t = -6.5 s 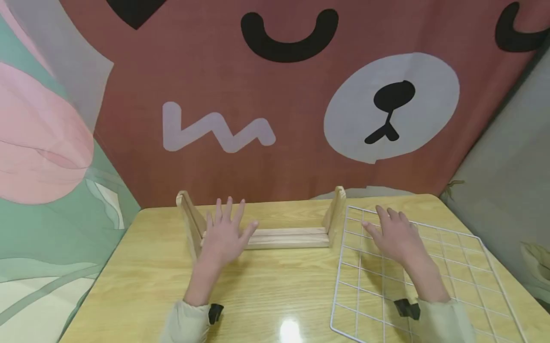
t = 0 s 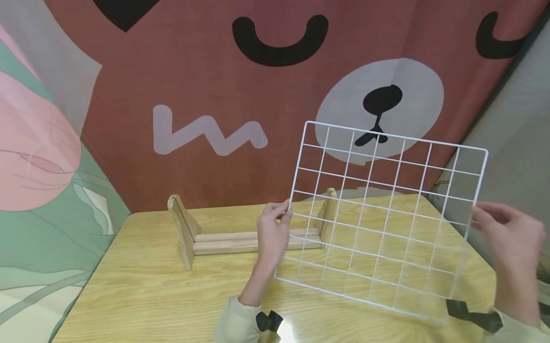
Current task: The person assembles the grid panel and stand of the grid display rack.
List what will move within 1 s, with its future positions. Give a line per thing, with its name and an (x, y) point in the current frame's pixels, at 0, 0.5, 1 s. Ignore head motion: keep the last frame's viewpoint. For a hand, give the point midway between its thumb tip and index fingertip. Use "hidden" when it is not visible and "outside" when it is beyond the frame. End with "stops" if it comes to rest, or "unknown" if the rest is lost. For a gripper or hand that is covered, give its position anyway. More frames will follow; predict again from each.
white wire grid panel: (379, 222) (359, 211) hidden
left hand: (292, 206) (267, 197) unknown
right hand: (475, 207) (456, 197) unknown

